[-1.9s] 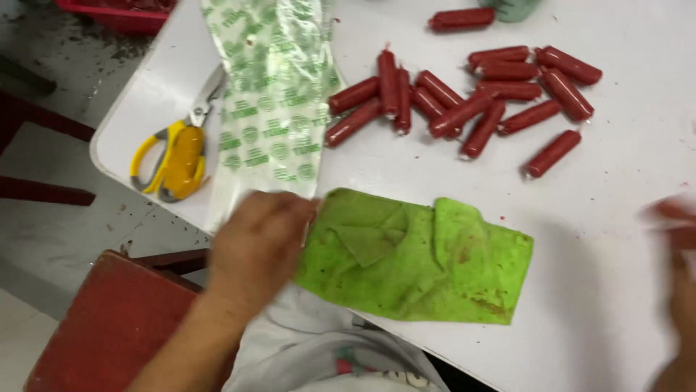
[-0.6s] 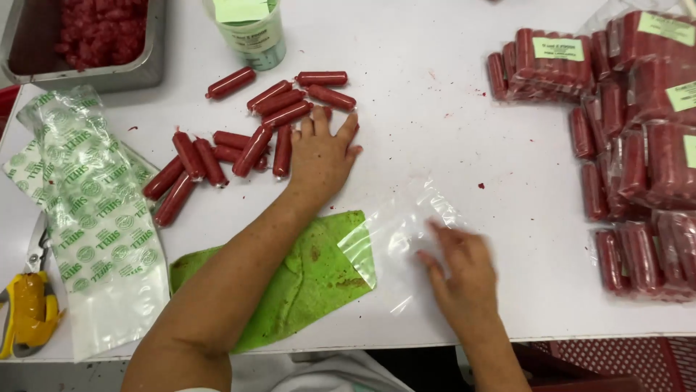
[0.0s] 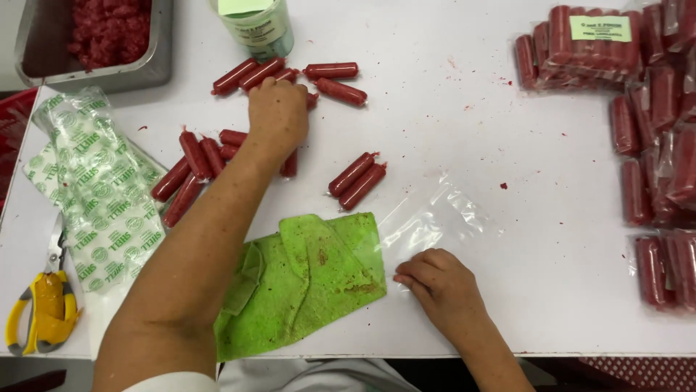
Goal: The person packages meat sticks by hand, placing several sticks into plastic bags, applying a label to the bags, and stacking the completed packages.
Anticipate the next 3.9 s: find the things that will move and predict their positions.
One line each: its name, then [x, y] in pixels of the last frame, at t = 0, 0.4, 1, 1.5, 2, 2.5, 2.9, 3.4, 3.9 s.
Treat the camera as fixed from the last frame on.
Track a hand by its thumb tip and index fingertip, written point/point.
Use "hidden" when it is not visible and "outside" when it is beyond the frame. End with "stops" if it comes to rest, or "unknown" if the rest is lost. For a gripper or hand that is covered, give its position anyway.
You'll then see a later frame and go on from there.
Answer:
clear plastic bag: [433, 226] [441, 221] [450, 235] [473, 217] [387, 251] [378, 278] [356, 267] [327, 255] [320, 274]
bunch of red meat sticks: [357, 180] [365, 176] [363, 174] [345, 216] [336, 307] [354, 288] [361, 256] [340, 251] [335, 268]
left hand: [296, 107]/[301, 100] [382, 157]/[374, 129] [360, 174]/[375, 153] [335, 224]/[347, 187] [340, 330]/[331, 288] [341, 353]/[340, 262] [343, 312]/[351, 249] [331, 288]/[331, 265] [310, 305]/[322, 284]
right hand: [400, 276]/[399, 271] [412, 277]/[398, 265] [440, 295]/[398, 276] [439, 279]/[433, 235] [372, 320]/[344, 272] [357, 322]/[333, 275] [335, 326]/[298, 301] [368, 262]/[371, 241] [355, 271]/[354, 245]

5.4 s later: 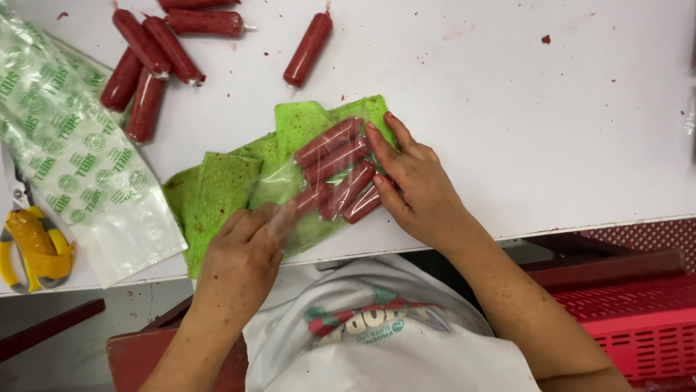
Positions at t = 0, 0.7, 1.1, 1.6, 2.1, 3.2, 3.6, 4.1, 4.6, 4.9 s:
clear plastic bag: [324, 183] [359, 154] [360, 153] [377, 182] [361, 179] [374, 175] [337, 190] [370, 187] [363, 186] [362, 182]
bunch of red meat sticks: [343, 169] [366, 142] [375, 136] [375, 161] [360, 159] [380, 154] [353, 179] [396, 186] [396, 187] [395, 181]
red meat stick: [304, 203] [363, 144] hidden hidden hidden hidden hidden hidden hidden hidden
left hand: [281, 227]/[299, 206] [330, 187]/[333, 181] [315, 207]/[297, 194] [346, 236]/[336, 235] [341, 240]/[330, 253] [367, 180]/[376, 164] [263, 224]/[262, 207] [305, 216]/[256, 146] [299, 138]/[305, 129] [281, 172]/[294, 177]
right hand: [379, 181]/[372, 131] [389, 106]/[352, 67] [436, 137]/[439, 41] [358, 230]/[332, 196] [358, 198]/[334, 184] [370, 253]/[361, 241] [351, 155]/[328, 132] [388, 225]/[397, 141] [389, 220]/[398, 137] [388, 217]/[399, 133]

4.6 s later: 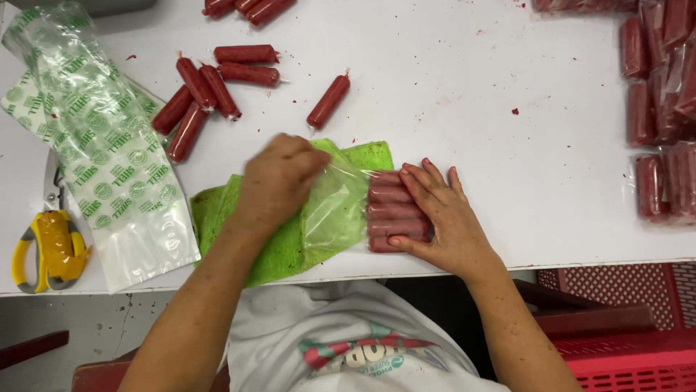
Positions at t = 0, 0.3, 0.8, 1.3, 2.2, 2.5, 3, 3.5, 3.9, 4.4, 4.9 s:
green cloth: [291, 223] [291, 223] [291, 223] [291, 223] [290, 203] [298, 202] [292, 211] [287, 204] [280, 201] [290, 195] [290, 195]
clear plastic bag: [370, 209] [370, 205] [369, 205] [370, 206] [382, 203] [374, 204] [374, 202] [376, 195] [367, 198] [373, 195] [376, 197]
left hand: [316, 168]/[323, 160] [300, 192]/[308, 199] [284, 183]/[281, 184] [300, 194]/[295, 191] [290, 213]/[368, 205] [271, 199]/[312, 180] [282, 210]/[350, 185] [279, 246]/[260, 201] [304, 237]/[291, 233] outside outside
right hand: [389, 244]/[401, 172] [389, 240]/[401, 169] [389, 241]/[402, 171] [390, 240]/[403, 170] [395, 236]/[407, 171] [395, 235]/[406, 172] [396, 235]/[408, 173] [398, 224]/[418, 166] [385, 251]/[392, 180] [402, 230]/[412, 173] [393, 251]/[408, 171]

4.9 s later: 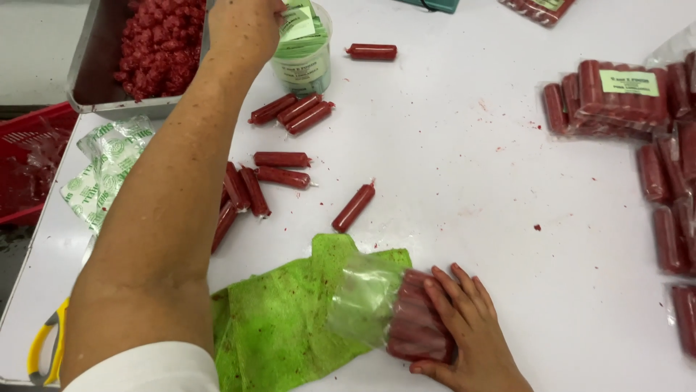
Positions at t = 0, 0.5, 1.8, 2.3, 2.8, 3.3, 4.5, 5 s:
green cloth: [299, 318] [299, 318] [299, 318] [299, 318] [299, 318] [299, 318] [296, 303] [298, 302]
clear plastic bag: [394, 310] [411, 325] [442, 335] [458, 359] [467, 360] [446, 300] hidden [607, 68]
pale green paper label: [297, 20] [319, 311] [463, 346] [457, 336] [452, 326] [446, 316] hidden [606, 56]
bunch of red meat sticks: [420, 318] [440, 329] [468, 350] [461, 355] [470, 367] [442, 295] hidden [603, 71]
left hand: [278, 22]/[278, 22] [308, 303]/[300, 298] [378, 359]/[369, 356] [376, 349]/[388, 340] [394, 347]/[429, 326] [386, 331]/[392, 287] [389, 322]/[404, 305] [393, 332]/[408, 316]
right hand: [409, 365]/[427, 283] [436, 369]/[443, 269] [403, 288]/[397, 274] [457, 327]/[469, 326] [452, 313]/[443, 280] [455, 284]/[499, 216] unknown

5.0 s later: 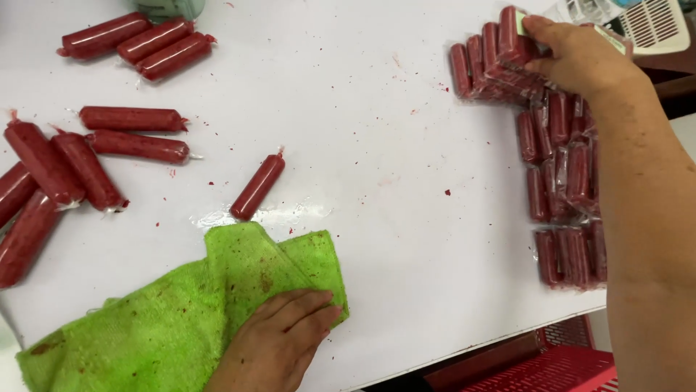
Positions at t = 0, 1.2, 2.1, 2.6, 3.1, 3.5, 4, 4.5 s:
green cloth: [196, 321] [196, 380] stops
clear plastic bag: hidden outside [403, 243] [400, 239] [406, 241] [414, 243] [417, 239] [412, 246]
red meat stick: [258, 186] [258, 186] [262, 151] [273, 277] [273, 277] [273, 277] [273, 277] [293, 265]
red meat stick: [90, 171] [90, 171] [90, 171] [130, 182] [173, 195] [254, 276] [262, 272] [283, 254]
red meat stick: [43, 163] [43, 163] [43, 163] [104, 194] [168, 227] [181, 234] [248, 269] [259, 259]
left hand: [324, 334]/[340, 312] outside [263, 182]/[269, 155] [127, 154]/[72, 135] [189, 225]/[193, 187] [216, 252]/[199, 221] [244, 286]/[228, 248] [278, 292]/[295, 263]
right hand: [531, 67]/[526, 22] outside/[317, 374] [392, 290]/[399, 265] [378, 299]/[374, 292] [378, 300]/[368, 291] [392, 303]/[376, 290] [389, 301]/[378, 285] [382, 308]/[370, 284]

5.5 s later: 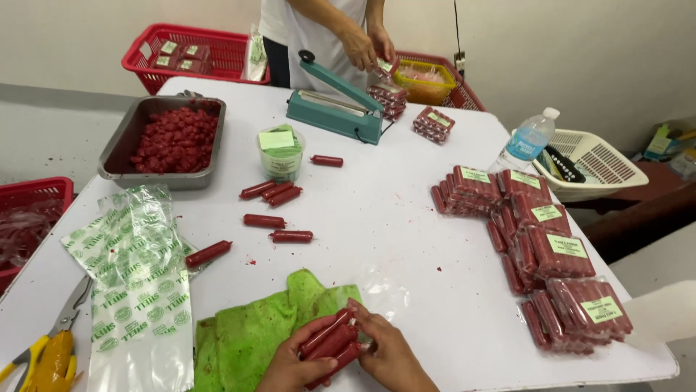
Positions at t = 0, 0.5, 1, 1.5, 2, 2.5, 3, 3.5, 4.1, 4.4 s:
clear plastic bag: [381, 296] [381, 301] [371, 329] [332, 310] [328, 316] [324, 325] [325, 326] [333, 320] [333, 316] [340, 319]
red meat stick: [208, 254] [208, 254] [208, 254] [208, 254] [208, 254] [220, 252] [281, 349] hidden hidden hidden
left hand: [339, 367]/[336, 319] [347, 351]/[342, 322] [335, 377]/[335, 326] [329, 340]/[336, 288] [331, 336]/[328, 333] [211, 261]/[214, 243] [273, 369]/[280, 344] [309, 352]/[318, 328] [311, 326]/[302, 312] [300, 349]/[292, 346]
right hand: [355, 352]/[346, 304] [348, 353]/[333, 318] [351, 374]/[333, 319] [347, 339]/[337, 325] [354, 325]/[354, 303] [354, 324]/[348, 297] [354, 324]/[351, 293] [361, 305]/[361, 273] [327, 342]/[336, 281] [336, 353]/[318, 319]

